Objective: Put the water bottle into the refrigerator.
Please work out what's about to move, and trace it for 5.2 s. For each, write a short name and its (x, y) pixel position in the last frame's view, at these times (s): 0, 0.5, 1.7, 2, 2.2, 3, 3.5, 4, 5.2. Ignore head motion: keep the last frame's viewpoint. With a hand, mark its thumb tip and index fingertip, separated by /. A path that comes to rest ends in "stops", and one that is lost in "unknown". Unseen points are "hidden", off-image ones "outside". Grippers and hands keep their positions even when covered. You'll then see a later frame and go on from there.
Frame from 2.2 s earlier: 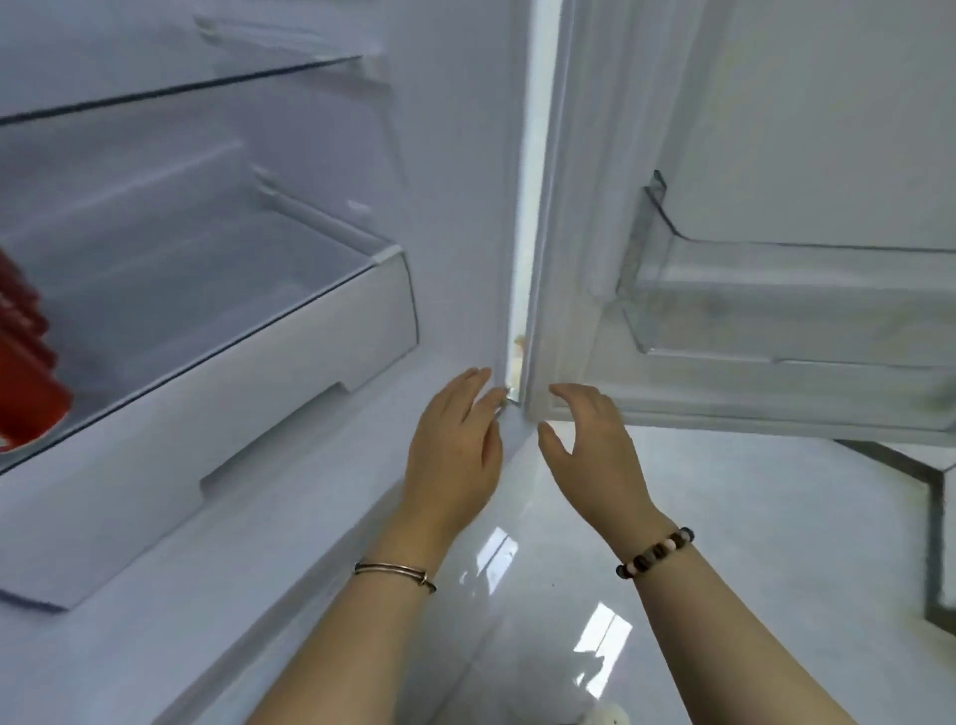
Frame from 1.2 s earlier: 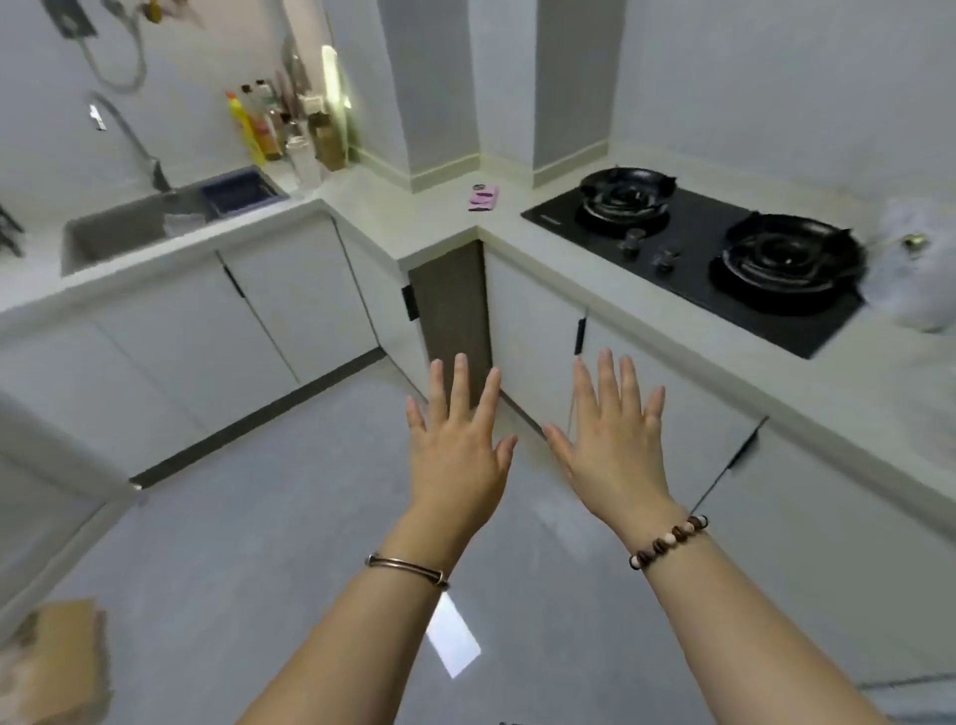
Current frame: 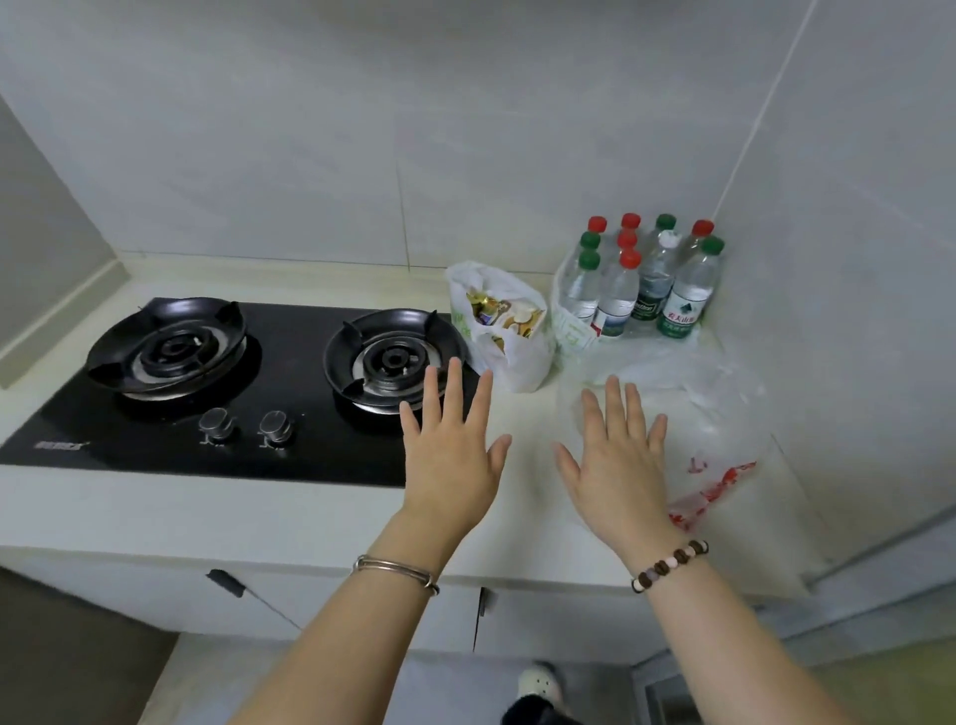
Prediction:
green-capped water bottle: (580, 299) (580, 299) (585, 306) (587, 306) (584, 309) (554, 267) (167, 589) hidden hidden
red-capped water bottle with picture label: (617, 300) (617, 300) (619, 306) (619, 307) (619, 307) (605, 273) (273, 544) hidden hidden
left hand: (506, 431)/(483, 367) (576, 312)/(558, 264) (607, 286)/(593, 274) (596, 272)/(595, 263) (596, 277)/(588, 272) (558, 226)/(551, 208) (100, 558)/(72, 528) unknown
right hand: (558, 437)/(589, 386) (608, 309)/(634, 269) (609, 288)/(616, 269) (614, 277)/(626, 273) (614, 277)/(631, 272) (589, 204)/(612, 208) (161, 489)/(211, 457) unknown

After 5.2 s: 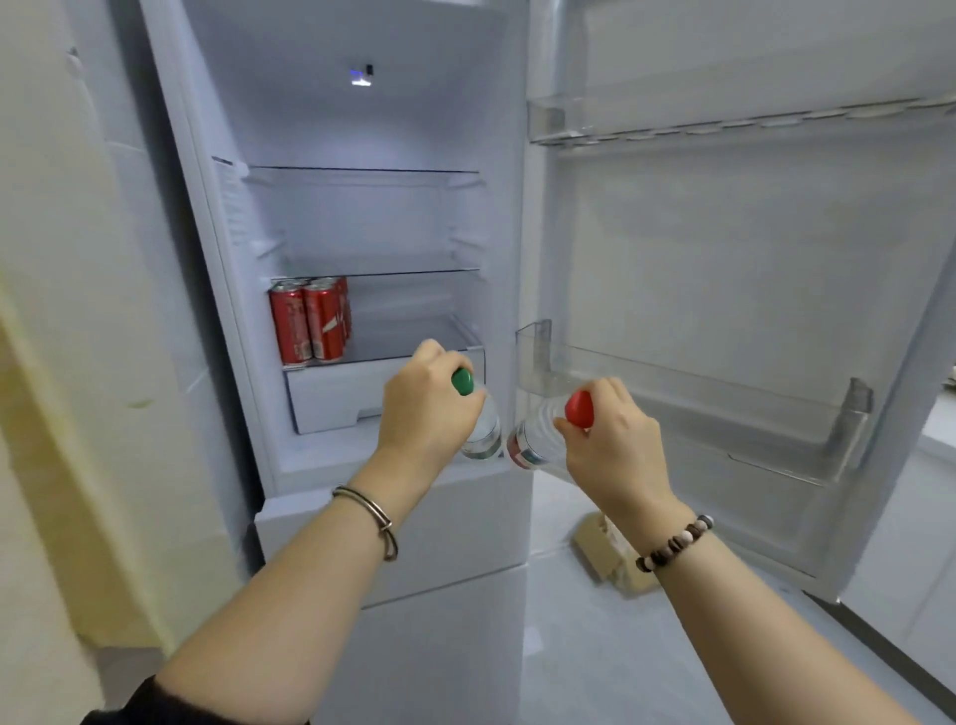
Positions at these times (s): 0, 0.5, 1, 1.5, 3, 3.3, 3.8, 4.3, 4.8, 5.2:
green-capped water bottle: (478, 423) (407, 333) (381, 232) (342, 244) (298, 241) (294, 240) (294, 242) (294, 239) (296, 249) (296, 249)
red-capped water bottle with picture label: (541, 433) (461, 341) (430, 239) (377, 242) (332, 245) stops
left hand: (468, 386)/(462, 379) (398, 316)/(396, 306) (378, 231)/(370, 224) (345, 247)/(339, 238) (301, 254)/(299, 238) (292, 257)/(302, 249) (292, 253)/(297, 246) (300, 246)/(302, 249) (332, 268)/(332, 262) (396, 339)/(399, 317)
right hand: (567, 411)/(584, 409) (474, 344)/(484, 322) (440, 240)/(450, 228) (382, 250)/(390, 238) (333, 248)/(341, 236) (318, 249)/(332, 235) (317, 251)/(332, 235) (318, 259)/(332, 235) (361, 267)/(371, 265) (424, 346)/(438, 324)

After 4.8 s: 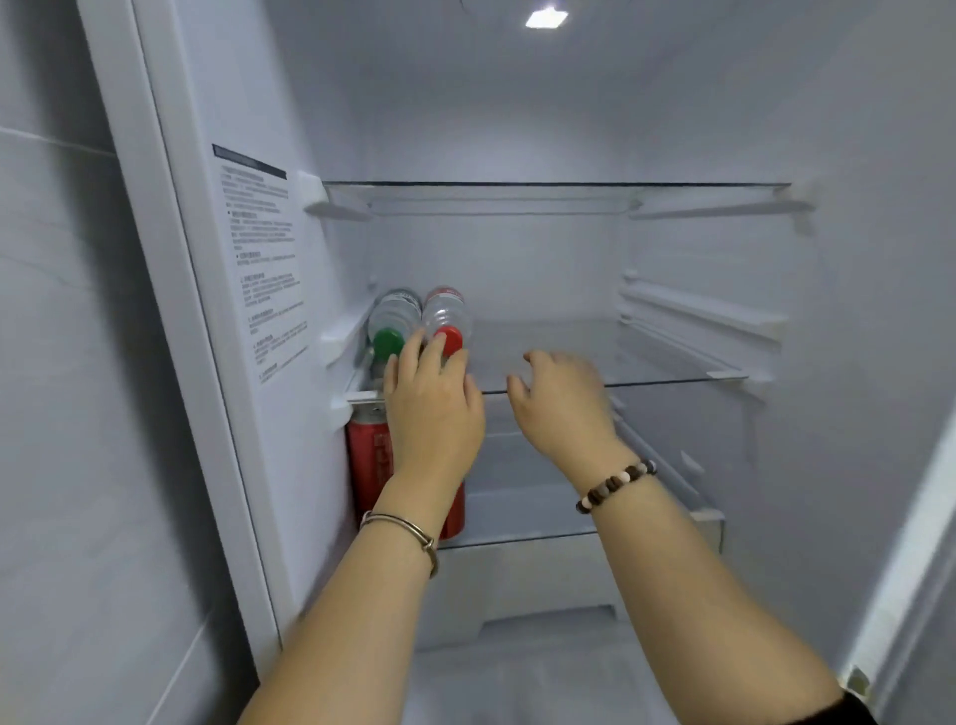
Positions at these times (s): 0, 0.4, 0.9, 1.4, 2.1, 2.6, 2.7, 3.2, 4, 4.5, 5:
left hand: (463, 375)/(461, 359) (580, 523)/(585, 474) outside unknown
right hand: (516, 372)/(529, 361) (640, 542)/(665, 492) outside unknown

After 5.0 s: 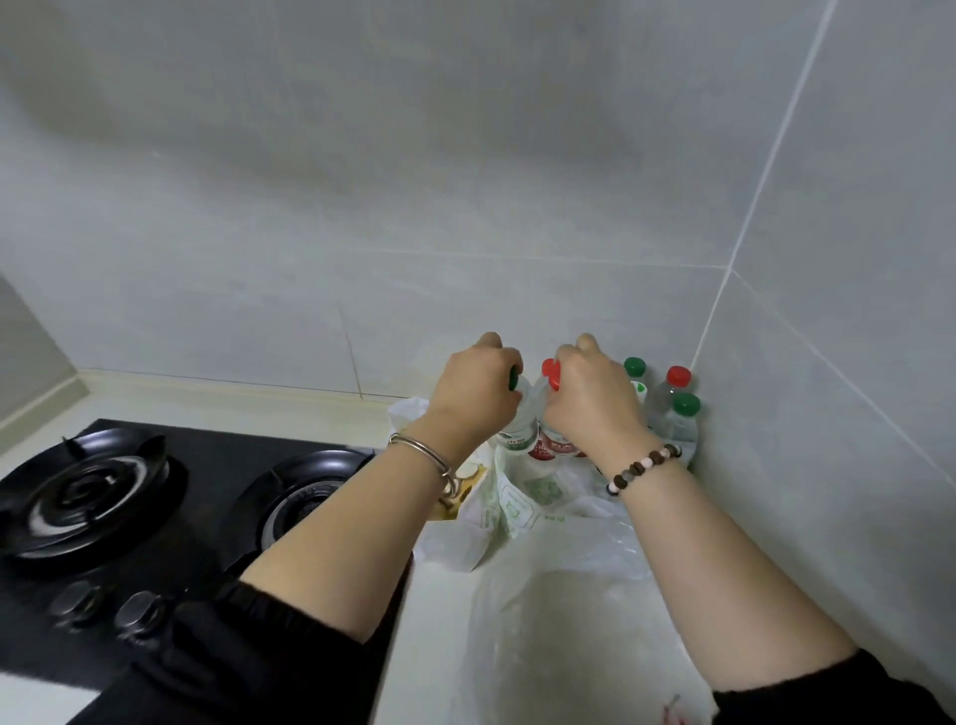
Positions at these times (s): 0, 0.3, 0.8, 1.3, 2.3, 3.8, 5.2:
green-capped water bottle: (518, 416) (365, 452) outside hidden hidden hidden hidden
red-capped water bottle with red label: (553, 420) (415, 448) outside hidden hidden hidden hidden
left hand: (512, 384)/(513, 372) (351, 414)/(353, 388) unknown
right hand: (564, 382)/(564, 380) (413, 405)/(415, 399) outside unknown

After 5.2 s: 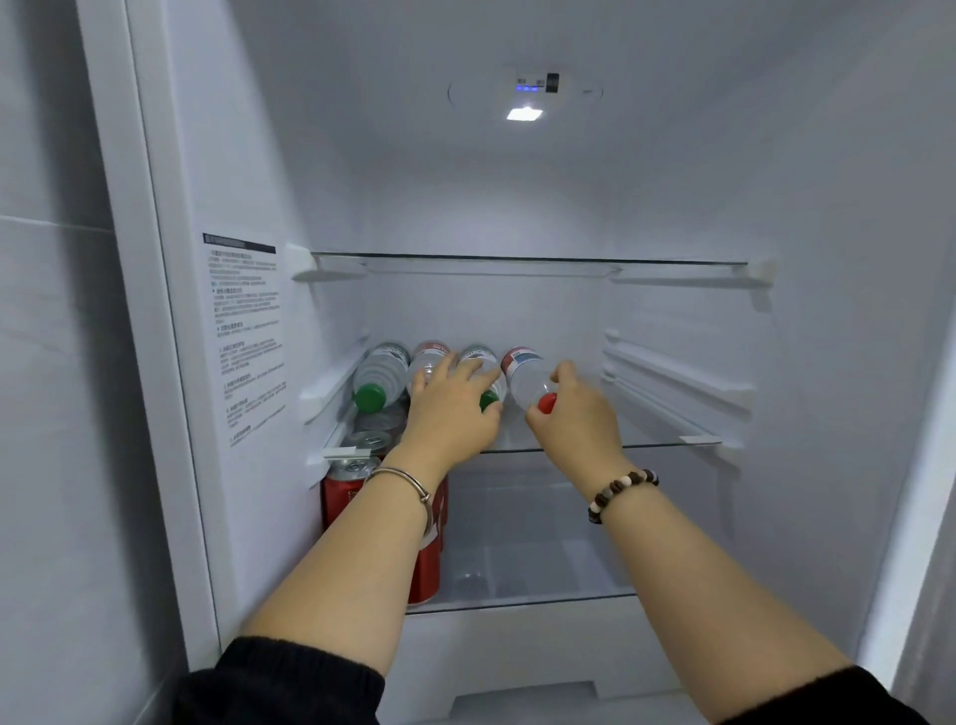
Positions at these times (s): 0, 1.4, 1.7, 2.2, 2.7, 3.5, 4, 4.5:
left hand: (496, 395)/(498, 358) (487, 389)/(472, 362) (486, 386)/(471, 389) (531, 478)/(538, 445) outside unknown
right hand: (539, 402)/(552, 383) (518, 384)/(536, 356) (515, 388)/(538, 362) (570, 474)/(603, 431) outside unknown

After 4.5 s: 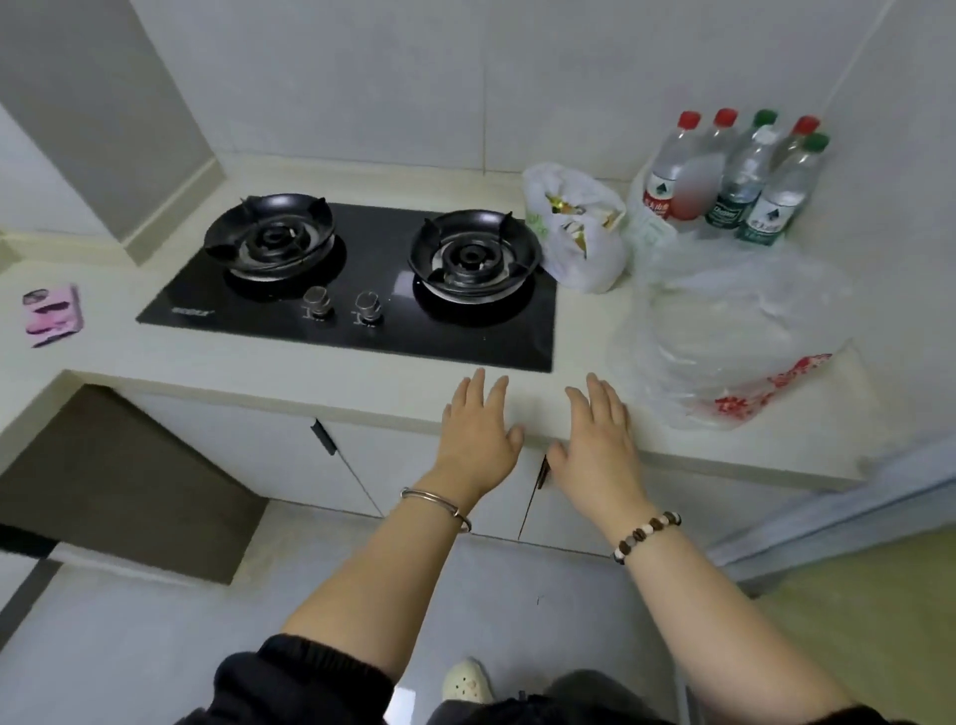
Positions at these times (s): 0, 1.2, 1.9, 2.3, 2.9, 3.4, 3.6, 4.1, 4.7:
white-capped water bottle with dark green label: (742, 182) (742, 182) (740, 183) (736, 181) (723, 125) (526, 185) (381, 299) outside hidden
green-capped water bottle: (783, 193) (783, 193) (768, 205) (760, 206) (747, 160) (572, 198) (450, 288) outside hidden
left hand: (517, 420)/(499, 370) (755, 183)/(747, 145) (767, 172)/(759, 159) (757, 171)/(750, 161) (752, 99)/(739, 87) (558, 153)/(536, 132) (403, 263)/(376, 254) outside unknown
right hand: (558, 433)/(572, 380) (776, 172)/(807, 143) (790, 158)/(799, 147) (769, 164)/(778, 159) (763, 99)/(776, 94) (567, 129)/(583, 120) (419, 234)/(435, 219) outside unknown

